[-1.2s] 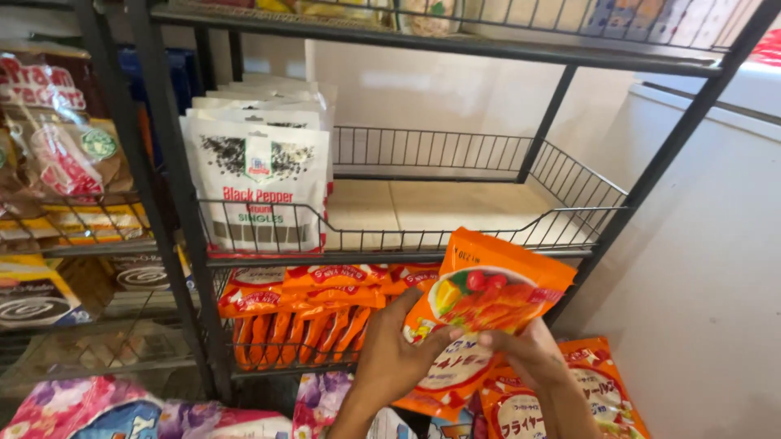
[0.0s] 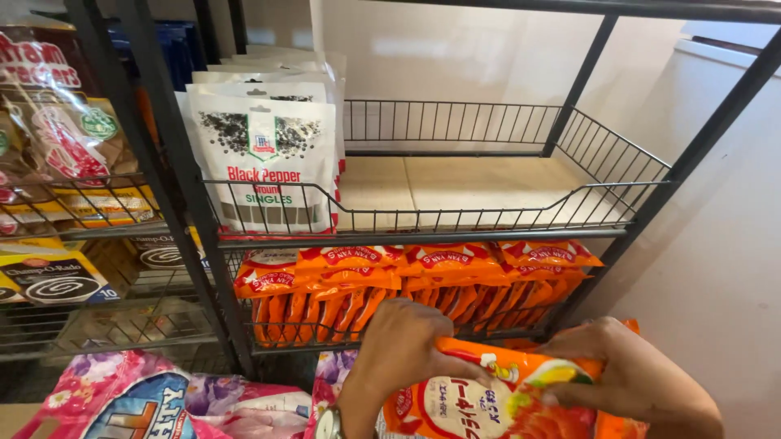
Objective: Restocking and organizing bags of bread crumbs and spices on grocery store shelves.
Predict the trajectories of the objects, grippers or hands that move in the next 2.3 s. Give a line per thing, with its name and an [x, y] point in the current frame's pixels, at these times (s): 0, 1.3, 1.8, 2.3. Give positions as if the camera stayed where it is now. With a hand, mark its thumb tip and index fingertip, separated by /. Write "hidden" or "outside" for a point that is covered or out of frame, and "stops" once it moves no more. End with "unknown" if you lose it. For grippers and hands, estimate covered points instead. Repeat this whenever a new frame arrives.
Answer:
orange bag of bread crumbs: [498, 396] [523, 368] [520, 340] [524, 338]
left hand: [479, 378]/[429, 346] [484, 343]/[484, 327] [469, 295]/[476, 303] [509, 334]/[507, 302]
right hand: [538, 384]/[528, 348] [510, 338]/[514, 318] [519, 304]/[528, 295] [521, 300]/[533, 293]

